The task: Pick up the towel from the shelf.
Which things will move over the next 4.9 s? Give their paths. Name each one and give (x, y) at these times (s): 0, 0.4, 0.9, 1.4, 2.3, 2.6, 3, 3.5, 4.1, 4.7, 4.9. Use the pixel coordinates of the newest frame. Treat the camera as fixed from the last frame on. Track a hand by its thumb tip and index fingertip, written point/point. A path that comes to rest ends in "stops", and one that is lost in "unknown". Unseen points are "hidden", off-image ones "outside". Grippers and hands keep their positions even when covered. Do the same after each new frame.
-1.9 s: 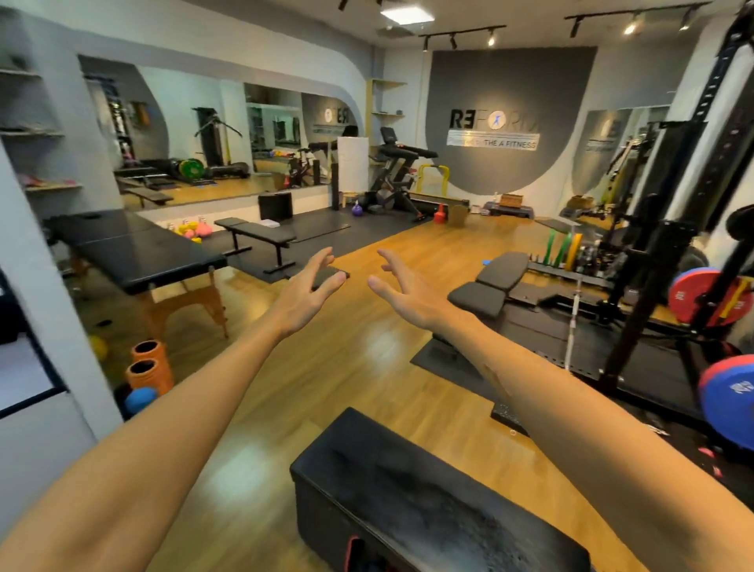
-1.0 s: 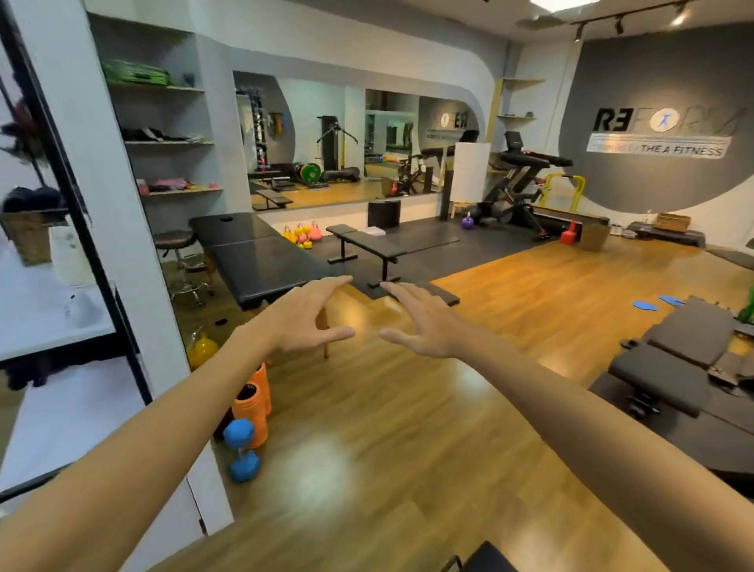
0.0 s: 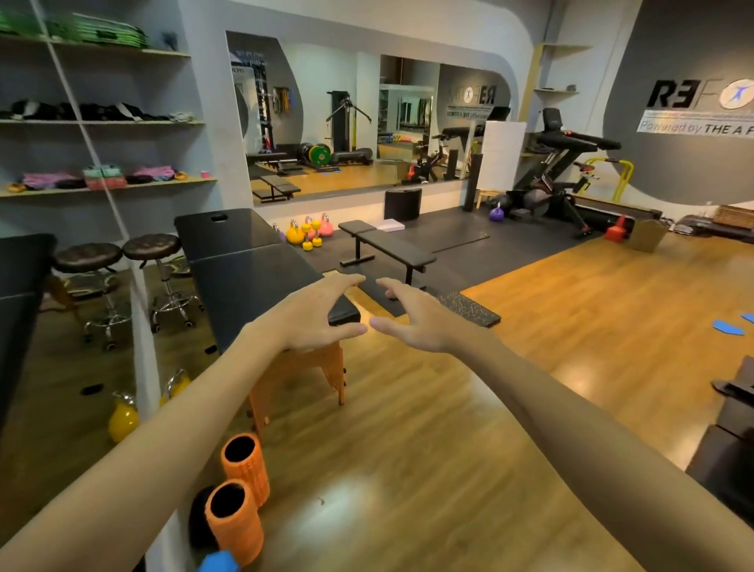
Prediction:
left hand: (368, 324)/(365, 273) (380, 253)/(374, 225) (373, 204)/(367, 185) (376, 186)/(370, 171) (334, 161)/(324, 150) (317, 158)/(307, 148) (300, 151)/(288, 142) (268, 143)/(256, 135) (242, 139)/(232, 132) (215, 126)/(205, 116) (204, 124)/(193, 111)
right hand: (367, 319)/(377, 276) (386, 249)/(386, 224) (376, 205)/(376, 190) (377, 186)/(376, 170) (335, 161)/(331, 149) (316, 159)/(312, 148) (298, 150)/(293, 141) (266, 144)/(261, 136) (240, 139)/(235, 131) (217, 128)/(211, 118) (205, 125)/(199, 114)

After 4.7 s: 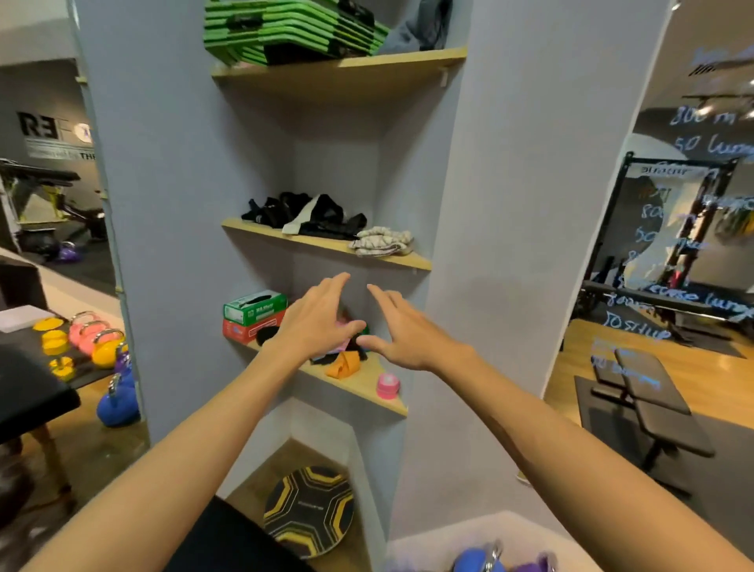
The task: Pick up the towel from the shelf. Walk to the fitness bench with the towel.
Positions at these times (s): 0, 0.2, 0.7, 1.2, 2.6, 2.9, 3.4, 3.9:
beige diamond-patterned towel: (382, 242) (382, 242) (387, 241) (389, 239) (221, 382) outside hidden hidden
left hand: (365, 320)/(346, 269) (373, 288)/(357, 239) (386, 257)/(384, 218) (376, 250)/(384, 233) (198, 331)/(202, 341) unknown
right hand: (357, 335)/(370, 282) (364, 294)/(377, 249) (383, 256)/(393, 225) (399, 252)/(390, 233) (239, 310)/(221, 320) outside unknown

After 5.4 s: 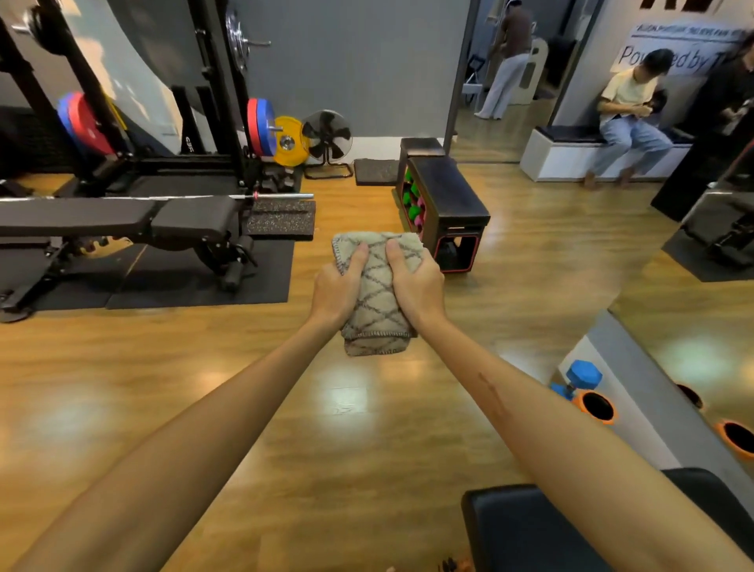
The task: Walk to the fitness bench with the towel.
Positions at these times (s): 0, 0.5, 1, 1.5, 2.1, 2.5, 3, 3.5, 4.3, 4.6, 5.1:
beige diamond-patterned towel: (377, 292) (387, 221) (418, 168) (469, 147) (494, 122) (512, 119) (511, 110) (494, 102) (470, 86) (458, 83) (450, 82)
left hand: (365, 246)/(368, 273) (373, 180)/(383, 208) (409, 130)/(419, 153) (459, 119)/(466, 139) (483, 105)/(490, 120) (501, 101)/(508, 113) (497, 95)/(501, 102) (483, 89)/(482, 96) (460, 79)/(462, 84) (445, 83)/(449, 86) (443, 84)/(444, 88)
right hand: (389, 242)/(394, 251) (410, 180)/(400, 195) (440, 134)/(433, 151) (486, 120)/(479, 135) (504, 103)/(502, 108) (521, 101)/(514, 111) (516, 92)/(512, 103) (494, 86)/(491, 96) (469, 76)/(462, 86) (461, 66)/(450, 82) (453, 64)/(445, 81)

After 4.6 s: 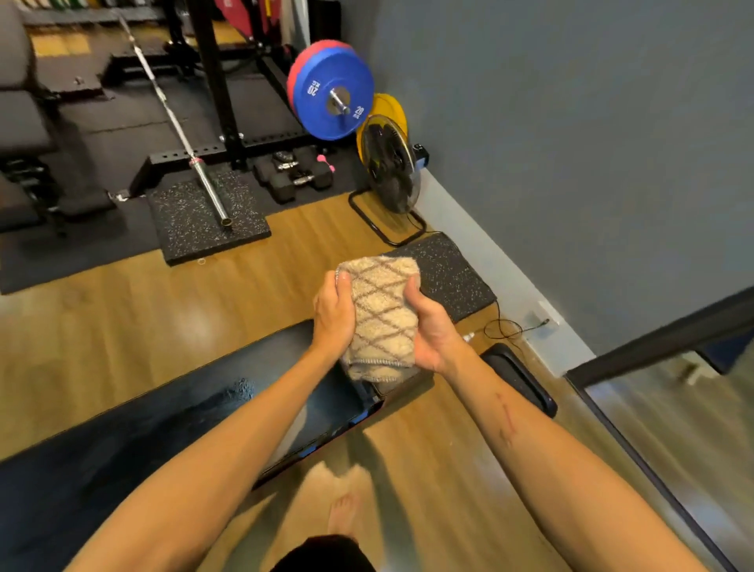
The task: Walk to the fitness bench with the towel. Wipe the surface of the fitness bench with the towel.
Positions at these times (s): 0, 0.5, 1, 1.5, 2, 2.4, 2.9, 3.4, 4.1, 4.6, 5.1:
beige diamond-patterned towel: (381, 317) (440, 283) (461, 286) (439, 324) (413, 359) (409, 337) (410, 313) (404, 319) (422, 362) (365, 306) (379, 342)
left hand: (341, 273)/(349, 294) (392, 268)/(403, 281) (416, 281)/(425, 292) (412, 321)/(416, 329) (390, 358)/(392, 357) (380, 353)/(382, 352) (372, 364)/(377, 361) (369, 366)/(374, 367) stops
right hand: (396, 283)/(355, 287) (464, 245)/(404, 268) (464, 243)/(438, 276) (440, 288)/(417, 318) (419, 340)/(397, 357) (416, 323)/(397, 331) (412, 332)/(397, 310) (407, 336)/(391, 313) (430, 384)/(405, 366) (365, 325)/(359, 300) (382, 363)/(364, 346)

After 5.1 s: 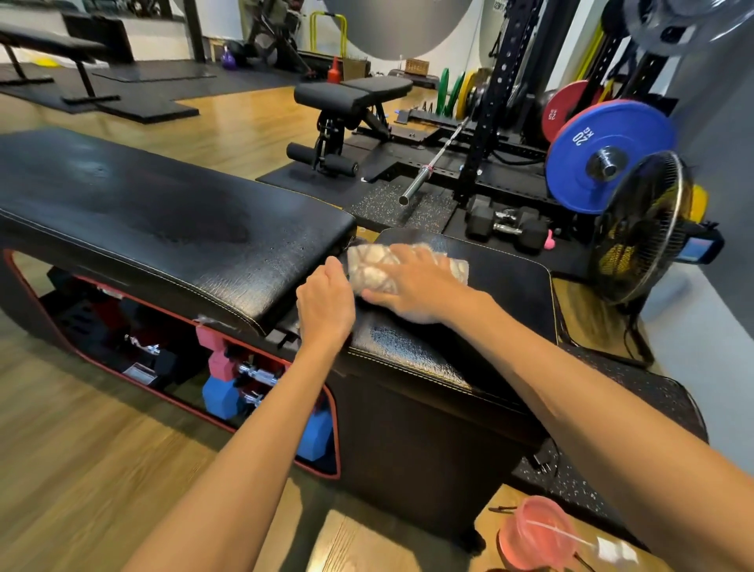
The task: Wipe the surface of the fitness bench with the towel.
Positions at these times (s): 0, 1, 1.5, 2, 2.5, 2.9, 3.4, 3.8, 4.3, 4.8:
beige diamond-patterned towel: (391, 268) (412, 228) (359, 273) (421, 318) (497, 312) (507, 245) (387, 239) (365, 274) (454, 321) (467, 252)
left hand: (321, 270)/(338, 282) (308, 277)/(333, 275) (286, 265)/(304, 258) (354, 264)/(362, 274) (327, 251)/(351, 270) (309, 252)/(340, 269) (321, 254)/(342, 269) (305, 251)/(340, 274) (314, 250)/(335, 272) (334, 256)/(344, 272)
right hand: (361, 294)/(366, 261) (379, 240)/(407, 229) (318, 297)/(335, 266) (392, 352)/(397, 303) (482, 335)/(492, 295) (483, 255)/(514, 244) (348, 249)/(377, 235) (316, 296)/(336, 270) (432, 350)/(439, 306) (441, 263)/(465, 252)

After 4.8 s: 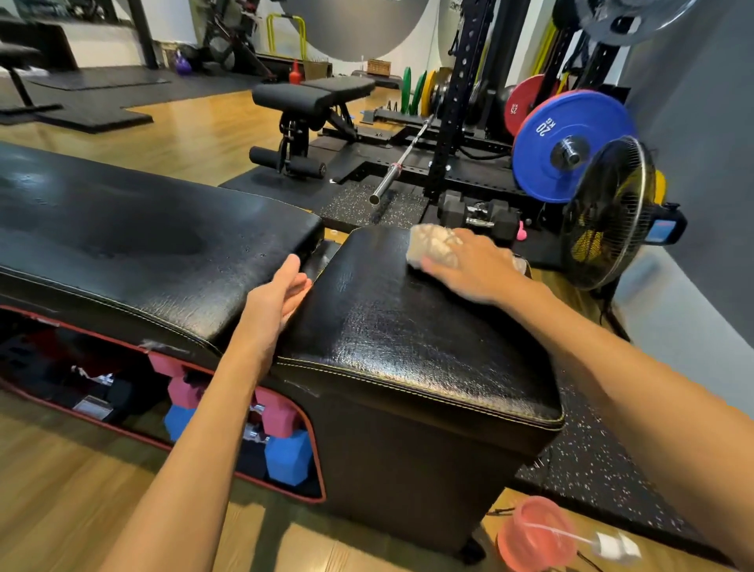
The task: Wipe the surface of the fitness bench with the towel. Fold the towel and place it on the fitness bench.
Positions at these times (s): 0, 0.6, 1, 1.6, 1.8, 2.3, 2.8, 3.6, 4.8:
beige diamond-patterned towel: (443, 248) (428, 324) (402, 271) (346, 254) (331, 296) (382, 277) (406, 280) (410, 277) (407, 330)
left hand: (297, 261)/(312, 278) (299, 257)/(316, 278) (297, 253)/(317, 277) (270, 252)/(306, 273) (250, 257)/(294, 278) (329, 306)/(342, 286) (363, 270)/(362, 276) (390, 246)/(373, 227) (466, 295)/(439, 291)
right hand: (417, 261)/(441, 248) (390, 365)/(392, 314) (368, 291)/(390, 260) (301, 276)/(322, 248) (278, 328)/(294, 284) (364, 310)/(368, 267) (403, 247)/(411, 225) (439, 260)/(444, 223) (482, 289)/(493, 286)

